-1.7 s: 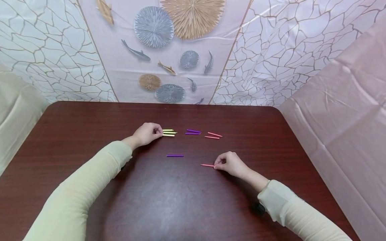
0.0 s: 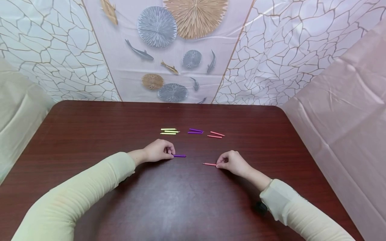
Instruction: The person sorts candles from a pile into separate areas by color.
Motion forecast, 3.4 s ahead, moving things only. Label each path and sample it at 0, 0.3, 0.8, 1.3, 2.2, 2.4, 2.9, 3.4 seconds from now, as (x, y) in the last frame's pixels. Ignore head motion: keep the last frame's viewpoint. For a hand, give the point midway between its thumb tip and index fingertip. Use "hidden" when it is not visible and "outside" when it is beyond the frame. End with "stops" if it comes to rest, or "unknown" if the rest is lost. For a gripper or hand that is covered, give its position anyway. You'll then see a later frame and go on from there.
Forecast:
red candle: (210, 164) (211, 164) (212, 148) (215, 139) stops
purple candle: (178, 156) (178, 156) (178, 156) (178, 157) (182, 150) (188, 143) (195, 137) hidden
left hand: (178, 156) (178, 156) (177, 156) (178, 156) (183, 150) (188, 144) (196, 137) unknown
right hand: (220, 165) (221, 165) (222, 150) (225, 141) (229, 140) (229, 141) (232, 142) unknown

